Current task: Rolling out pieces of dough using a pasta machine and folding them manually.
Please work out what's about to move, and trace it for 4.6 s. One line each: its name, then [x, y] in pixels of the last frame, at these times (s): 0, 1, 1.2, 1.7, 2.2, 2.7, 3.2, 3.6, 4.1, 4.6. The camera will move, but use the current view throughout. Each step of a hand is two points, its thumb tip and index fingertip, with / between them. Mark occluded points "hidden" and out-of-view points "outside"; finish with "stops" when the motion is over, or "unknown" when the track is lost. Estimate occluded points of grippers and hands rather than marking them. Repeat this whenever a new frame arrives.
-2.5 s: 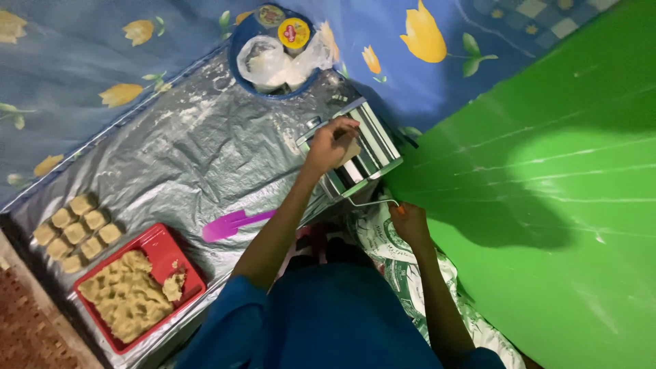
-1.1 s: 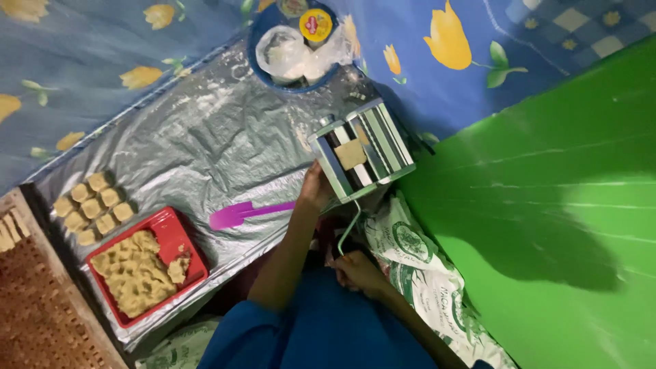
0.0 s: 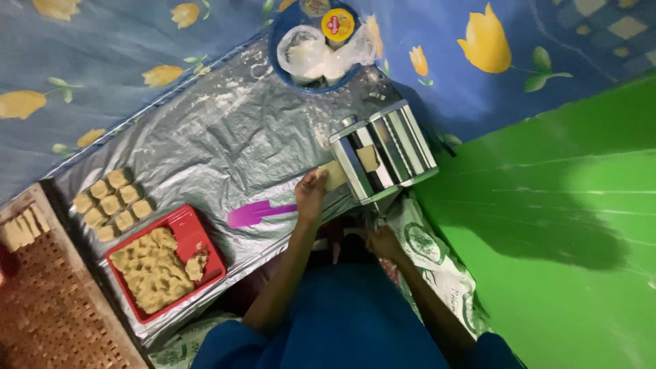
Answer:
pale yellow dough sheet: [336, 172] [327, 181] [328, 181] [322, 181] [301, 193] [304, 195] [294, 205] [300, 215] [297, 216] [287, 232]
metal crank with orange grip: [378, 215] [406, 230] [413, 212] [358, 231] [370, 238] [368, 242] [364, 237] [384, 241] stops
left hand: [324, 173]/[327, 169] [316, 181]/[321, 176] [316, 183]/[319, 176] [306, 186]/[310, 179] [289, 192]/[296, 189] [288, 195]/[294, 189] [279, 203]/[286, 195] [277, 209]/[290, 203] [253, 228]/[258, 221] [270, 233]/[282, 222]
right hand: [368, 232]/[372, 246] [407, 235]/[414, 247] [419, 212]/[419, 214] [343, 245]/[346, 265] [360, 252]/[371, 265] [379, 238]/[363, 245] [366, 242]/[359, 240] [333, 228]/[302, 240] [333, 200]/[319, 186] [292, 236]/[285, 208]

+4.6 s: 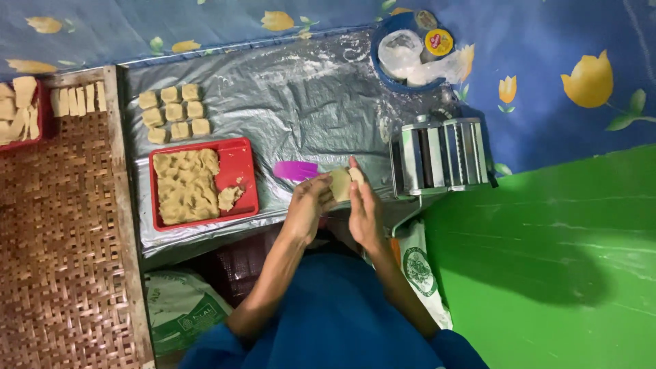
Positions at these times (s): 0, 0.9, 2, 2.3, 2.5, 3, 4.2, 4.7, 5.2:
pale yellow dough sheet: [344, 183] [363, 193] [363, 193] [363, 191] [360, 190] [355, 189] [314, 169] [292, 159] [275, 156]
left hand: [327, 180]/[338, 176] [359, 188]/[362, 179] [351, 195]/[347, 179] [361, 191]/[353, 177] [353, 189]/[334, 176] [342, 187]/[341, 184] [306, 168]/[308, 166] [295, 159]/[301, 153] [275, 152]/[283, 151]
right hand: [355, 184]/[353, 161] [384, 185]/[365, 182] [369, 185]/[362, 181] [371, 184]/[366, 180] [369, 187]/[365, 178] [359, 188]/[357, 178] [323, 173]/[332, 159] [302, 161]/[302, 147] [281, 165]/[275, 148]

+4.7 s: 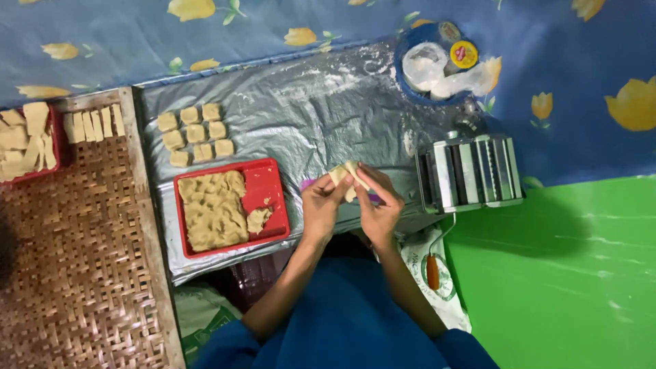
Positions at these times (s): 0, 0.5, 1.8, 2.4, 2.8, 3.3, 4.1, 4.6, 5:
pale yellow dough sheet: [346, 179] [329, 177] [334, 182] [328, 184] [328, 179] [323, 180] [332, 185] stops
left hand: [348, 178]/[352, 171] [326, 173]/[332, 170] [322, 175]/[326, 175] [333, 181]/[333, 178] [332, 182]/[333, 177] [327, 183]/[328, 178] [320, 177]/[326, 169] [313, 175]/[325, 172] [328, 186]/[329, 186]
right hand: [358, 181]/[360, 168] [338, 187]/[333, 171] [352, 172]/[336, 179] [346, 169]/[340, 179] [346, 173]/[339, 178] [338, 181]/[333, 181] [343, 172]/[337, 165] [333, 180]/[333, 165] [339, 177]/[339, 169]

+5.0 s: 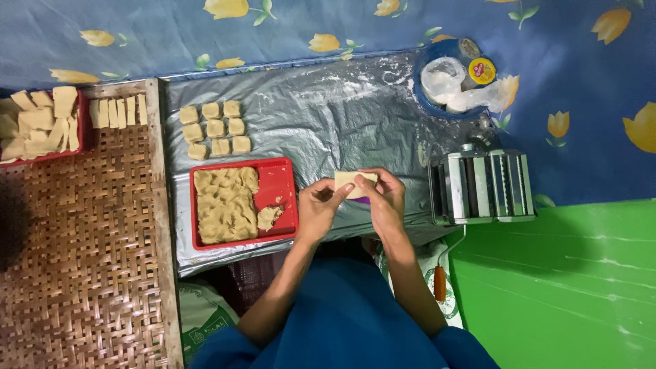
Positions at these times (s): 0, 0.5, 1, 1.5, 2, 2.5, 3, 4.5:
left hand: [348, 188]/[348, 188] [347, 188]/[349, 187] [340, 184]/[347, 188] [341, 184]/[343, 182] [334, 179]/[341, 180] [339, 184]/[342, 184] stops
right hand: [360, 180]/[361, 172] [365, 174]/[361, 169] [358, 178]/[357, 180] [351, 183]/[347, 180] [348, 184]/[347, 181] [349, 186]/[345, 183] [346, 194]/[346, 180] [353, 179]/[349, 183]

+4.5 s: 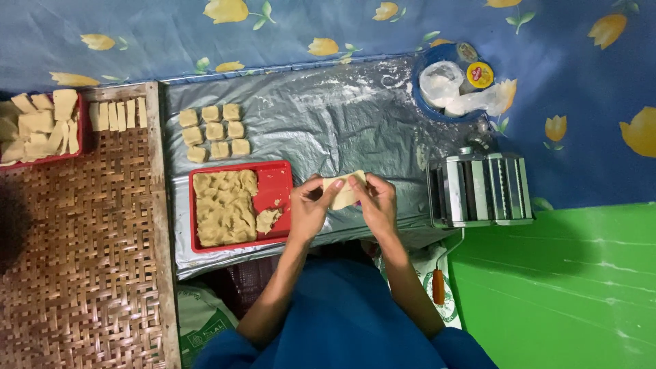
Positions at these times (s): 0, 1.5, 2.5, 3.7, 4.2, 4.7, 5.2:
pale yellow dough sheet: [344, 190] [339, 193] [327, 184] [350, 136] [356, 126] [359, 129] [358, 132]
left hand: [339, 184]/[341, 187] [335, 193]/[333, 188] [326, 186]/[320, 180] [351, 148]/[342, 135] [351, 127]/[350, 126] [352, 125]/[351, 127] [356, 125]/[355, 121]
right hand: [352, 180]/[349, 184] [348, 186]/[348, 186] [337, 183]/[332, 175] [359, 143]/[353, 143] [363, 140]/[361, 142] [369, 124]/[368, 127] [368, 127]/[368, 129]

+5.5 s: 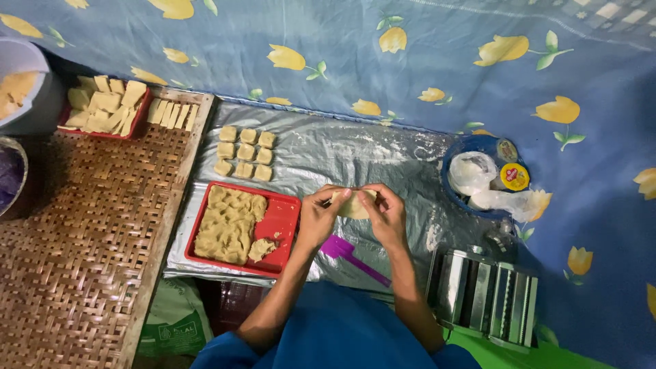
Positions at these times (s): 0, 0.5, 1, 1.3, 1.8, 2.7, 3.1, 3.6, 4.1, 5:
left hand: [348, 194]/[352, 193] [347, 194]/[351, 190] [350, 195]/[352, 193] [349, 198]/[348, 185] [347, 202]/[342, 185] [344, 199]/[350, 194] [339, 196]/[343, 191] [340, 194]/[343, 191] [345, 195]/[345, 184] [349, 212]/[349, 197]
right hand: [362, 195]/[360, 191] [355, 199]/[357, 200] [365, 189]/[365, 176] [361, 200]/[362, 195] [358, 210]/[359, 197] [368, 195]/[362, 201] [360, 198]/[360, 207] [364, 192]/[359, 193] [352, 200]/[352, 196] [356, 210]/[356, 189]

